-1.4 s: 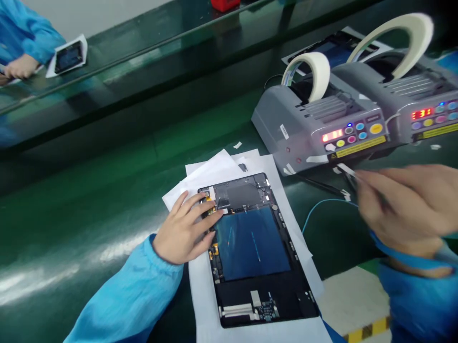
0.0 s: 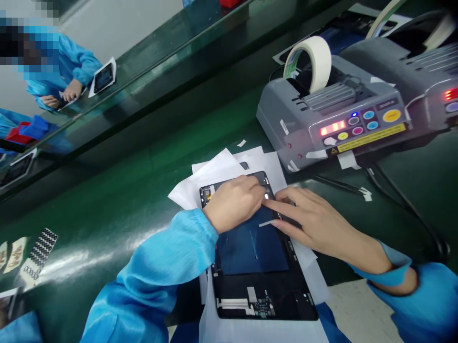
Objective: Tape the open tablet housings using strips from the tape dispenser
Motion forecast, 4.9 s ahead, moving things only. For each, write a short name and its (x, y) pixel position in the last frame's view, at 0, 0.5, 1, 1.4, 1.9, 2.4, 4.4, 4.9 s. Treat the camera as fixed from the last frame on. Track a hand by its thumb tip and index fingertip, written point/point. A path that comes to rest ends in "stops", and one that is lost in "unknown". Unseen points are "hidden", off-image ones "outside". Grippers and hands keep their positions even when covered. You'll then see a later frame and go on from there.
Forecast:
white tape strip: (266, 224) (267, 213) (264, 220) hidden hidden hidden hidden hidden
white tape strip: hidden hidden hidden hidden hidden hidden (279, 255) (246, 225)
left hand: (260, 194)/(258, 196) (262, 202)/(260, 199) (259, 206)/(262, 196) (256, 206)/(261, 197) (256, 205)/(260, 198) (258, 208)/(263, 195) (214, 231)/(210, 218) (213, 226)/(210, 201)
right hand: (274, 221)/(263, 203) (272, 206)/(265, 190) (272, 215)/(268, 197) (274, 198)/(266, 190) (276, 203)/(274, 208) (279, 211)/(275, 212) (295, 254)/(287, 249) (208, 194)/(211, 195)

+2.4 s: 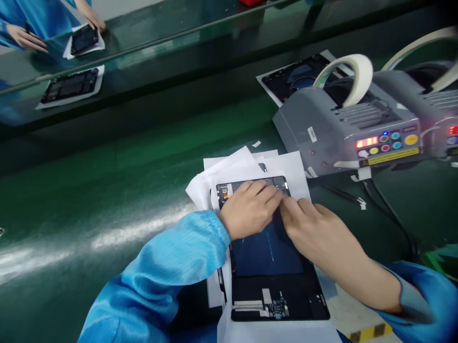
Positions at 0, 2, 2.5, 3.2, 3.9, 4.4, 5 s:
white tape strip: hidden (296, 256) (262, 226) (226, 193) stops
left hand: (276, 209)/(279, 197) (232, 231)/(228, 216) (230, 225)/(225, 198) (230, 225)/(226, 201) (231, 223)/(225, 194) (223, 214)/(226, 192) (223, 236)/(223, 214)
right hand: (299, 213)/(291, 214) (316, 255)/(306, 250) (227, 191)/(227, 192) (229, 195)/(232, 196) (231, 205)/(228, 201) unknown

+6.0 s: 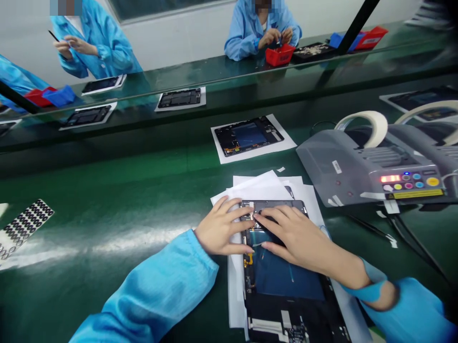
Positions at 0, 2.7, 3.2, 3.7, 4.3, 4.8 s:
left hand: (254, 255)/(254, 223) (252, 218)/(248, 225) (244, 223)/(244, 230) stops
right hand: (263, 240)/(254, 217) (259, 238)/(259, 223) (267, 242)/(261, 225) (268, 245)/(262, 229) (268, 246)/(257, 230) (269, 247)/(259, 231)

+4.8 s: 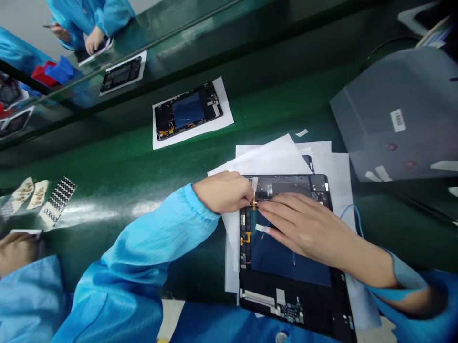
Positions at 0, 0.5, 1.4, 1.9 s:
white tape strip: (262, 229) (263, 229) (261, 238) (255, 200)
left hand: (244, 199)/(246, 206) (248, 199)/(250, 199) (257, 227)/(256, 205) (256, 223)/(257, 205)
right hand: (268, 226)/(259, 209) (268, 227)/(260, 210) (265, 231)/(261, 201) (267, 199)/(254, 197)

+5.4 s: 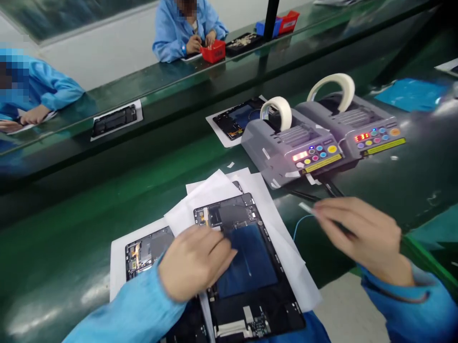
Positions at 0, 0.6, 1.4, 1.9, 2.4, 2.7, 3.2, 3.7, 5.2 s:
white tape strip: (306, 208) (264, 241) (258, 245) (254, 234) (253, 236) (252, 237) (256, 240) (255, 238) (253, 233)
left hand: (237, 242)/(227, 248) (258, 211)/(252, 215) (252, 221)/(248, 216) (253, 227)/(253, 220) (251, 225)/(251, 219) (250, 225)/(250, 219) (250, 227)/(253, 218) (251, 228)/(249, 217) (248, 217)/(249, 217)
right hand: (312, 218)/(302, 213) (268, 233)/(265, 221) (264, 236)/(255, 220) (255, 226)/(255, 216) (253, 230)/(258, 218) (250, 230)/(258, 219) (257, 234)/(255, 216) (257, 230)/(255, 216) (259, 227)/(256, 216)

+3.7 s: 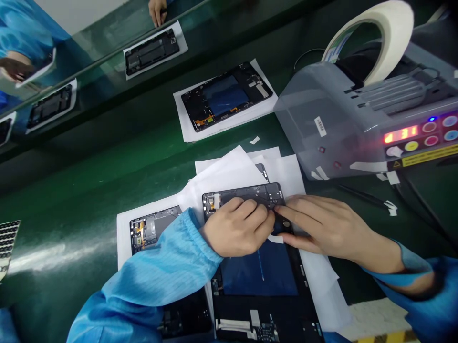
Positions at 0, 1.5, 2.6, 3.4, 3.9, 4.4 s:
white tape strip: (276, 239) (274, 233) (275, 231) (281, 204) (275, 207) (273, 209)
left hand: (272, 227)/(271, 212) (270, 212)/(270, 211) (267, 220)/(273, 208) (269, 219)/(268, 210) (269, 219)/(269, 209) (238, 208)/(239, 193)
right hand: (279, 229)/(279, 211) (282, 227)/(280, 211) (283, 225)/(276, 211) (294, 213)/(285, 200) (283, 214)/(277, 208) (283, 231)/(274, 214)

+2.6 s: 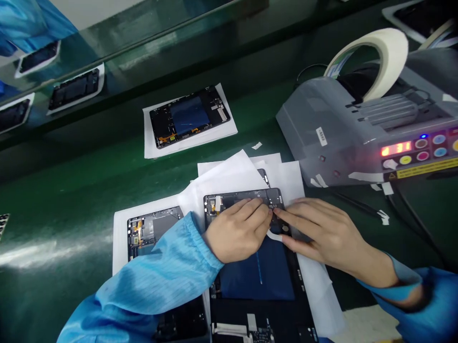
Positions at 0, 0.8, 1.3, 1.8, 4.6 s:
open black tablet housing: (255, 269) (255, 269) (255, 269) (255, 269) (251, 258)
white tape strip: (275, 235) (281, 209) (275, 211) (273, 213) hidden
left hand: (267, 224)/(273, 212) (269, 223)/(268, 214) (269, 223)/(269, 213) (238, 211)/(239, 196) (129, 293)/(128, 266)
right hand: (282, 229)/(276, 215) (294, 218)/(285, 205) (283, 219)/(277, 213) (282, 235)/(274, 218) (293, 284)/(282, 259)

